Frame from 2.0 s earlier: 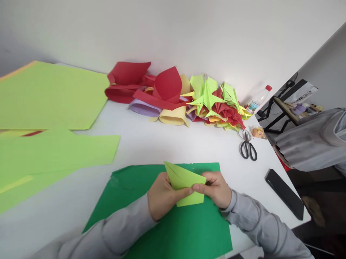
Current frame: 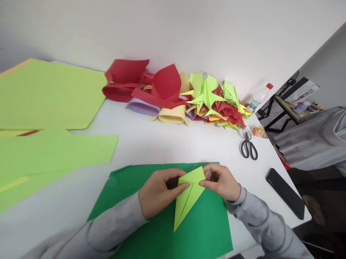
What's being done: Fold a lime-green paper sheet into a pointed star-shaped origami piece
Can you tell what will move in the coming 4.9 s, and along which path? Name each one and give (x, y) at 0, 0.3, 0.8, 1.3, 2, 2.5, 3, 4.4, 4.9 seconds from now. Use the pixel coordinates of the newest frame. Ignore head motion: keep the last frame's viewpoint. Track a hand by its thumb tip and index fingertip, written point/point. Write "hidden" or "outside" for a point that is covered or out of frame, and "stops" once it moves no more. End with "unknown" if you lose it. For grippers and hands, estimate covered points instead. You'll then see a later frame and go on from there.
folded lime-green origami paper: (189, 193) (189, 192) (189, 200) (192, 203) (191, 191) (194, 197) (192, 196) (196, 193) (187, 190)
left hand: (191, 184)/(190, 185) (186, 176)/(187, 178) (182, 177)/(183, 184) (186, 194)/(187, 194) (189, 217)/(197, 206) (197, 209)/(194, 193) (195, 210)/(193, 195) (196, 211)/(202, 197) (195, 216)/(200, 203)
right hand: (197, 185)/(200, 178) (198, 178)/(195, 173) (201, 180)/(196, 183) (196, 191)/(201, 199) (199, 187)/(199, 188) (199, 187)/(202, 195) (201, 187)/(199, 190) (209, 180)/(205, 165) (198, 188)/(187, 183)

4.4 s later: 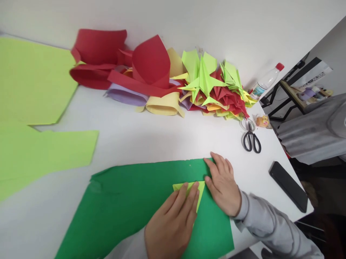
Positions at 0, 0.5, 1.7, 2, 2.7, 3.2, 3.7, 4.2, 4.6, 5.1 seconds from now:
folded lime-green origami paper: (195, 192) (185, 190) (186, 193) (188, 193) (193, 200) (194, 200) (196, 199) (196, 197) (194, 201) (193, 200)
left hand: (194, 213)/(201, 195) (193, 219)/(200, 202) (196, 220)/(198, 210) (195, 216)/(198, 207) (194, 209)/(191, 193) (194, 208)/(191, 193) (194, 208)/(192, 194) (195, 206)/(192, 194) (194, 196)/(188, 199) (190, 197)/(191, 196)
right hand: (209, 177)/(205, 160) (197, 188)/(184, 183) (178, 185)/(177, 187) (187, 180)/(180, 183) (192, 183)/(183, 181) (197, 182)/(191, 181) (199, 183)/(196, 183) (205, 181)/(202, 181) (200, 182)/(202, 184) (208, 177)/(200, 181)

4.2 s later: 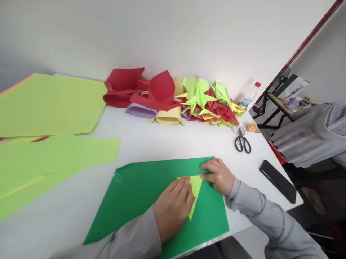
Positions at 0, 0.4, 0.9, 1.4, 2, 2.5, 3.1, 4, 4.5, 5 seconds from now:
stack of large lime-green and yellow paper sheets: (49, 105) (49, 105) (49, 105) (49, 105) (49, 105) (49, 105) (41, 104) (40, 99) (40, 100) (34, 107)
left hand: (193, 196)/(191, 188) (192, 187)/(188, 191) (189, 188)/(190, 190) (187, 185)/(184, 185) (193, 186)/(190, 178) (190, 181)/(190, 177) (95, 126)/(87, 119) (62, 117)/(51, 110) (70, 118)/(59, 112) (99, 125)/(97, 118)

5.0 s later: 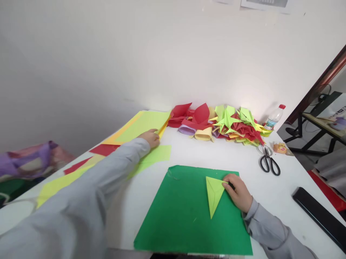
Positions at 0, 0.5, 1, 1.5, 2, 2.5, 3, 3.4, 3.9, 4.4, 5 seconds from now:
folded lime-green origami paper: (214, 193) (215, 184) (220, 181) (221, 188) (221, 190) (223, 183) (222, 183) (220, 185) (221, 182) (223, 185) (223, 179)
stack of large lime-green and yellow paper sheets: (142, 127) (143, 129) (154, 128) stops
left hand: (164, 138)/(163, 134) (175, 137)/(171, 138) (226, 166)/(223, 173) (224, 176)/(222, 181) (225, 177)/(221, 182) (224, 174)/(220, 177) (222, 169)/(219, 176) (221, 171)/(217, 179) (220, 167)/(214, 176) (224, 171)/(218, 179) (225, 178)/(223, 182)
right hand: (224, 182)/(224, 187) (225, 178)/(226, 183) (227, 167)/(227, 175) (224, 174)/(226, 181) (224, 173)/(228, 182) (226, 171)/(228, 181) (226, 172)/(227, 180) (227, 170)/(231, 184) (231, 166)/(235, 184) (224, 170)/(228, 182) (224, 169)/(227, 179)

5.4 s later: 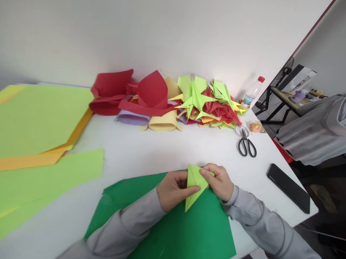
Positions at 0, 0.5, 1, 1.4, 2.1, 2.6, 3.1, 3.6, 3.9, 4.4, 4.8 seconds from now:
folded lime-green origami paper: (195, 183) (193, 183) (195, 173) (197, 170) (205, 160) (202, 163) (195, 176) (201, 190) (199, 189) (180, 187) (184, 186)
left hand: (202, 189)/(202, 186) (200, 181)/(199, 183) (201, 182)/(195, 187) (200, 180)/(192, 190) (195, 166)/(194, 183) (196, 173)/(194, 183) (196, 175)/(200, 176) (196, 178)/(201, 170) (195, 175)/(195, 176) (188, 166)/(181, 167) (187, 169)/(180, 168)
right hand: (201, 169)/(202, 179) (203, 167)/(203, 179) (208, 161)/(205, 172) (206, 162)/(205, 169) (214, 154)/(213, 162) (213, 156)/(211, 163) (206, 165)/(205, 164) (206, 165)/(204, 172) (204, 167)/(206, 164) (191, 185)/(192, 182) (193, 184)/(193, 178)

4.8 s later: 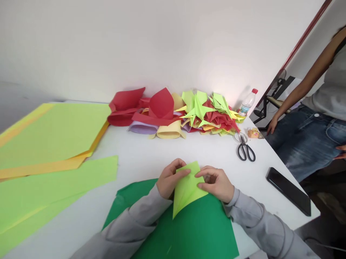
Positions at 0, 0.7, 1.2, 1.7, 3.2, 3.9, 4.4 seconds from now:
folded lime-green origami paper: (189, 186) (198, 181) (198, 186) (195, 179) (195, 181) stops
left hand: (191, 170)/(185, 171) (187, 177)/(185, 176) (188, 178)/(187, 180) (184, 170)/(181, 169) (195, 204)/(194, 176) (187, 191)/(191, 180) (182, 186)/(193, 179)
right hand: (197, 185)/(196, 179) (209, 178)/(207, 160) (207, 184)/(205, 181) (207, 172)/(207, 177) (199, 197)/(197, 167) (202, 196)/(198, 168) (203, 185)/(199, 169)

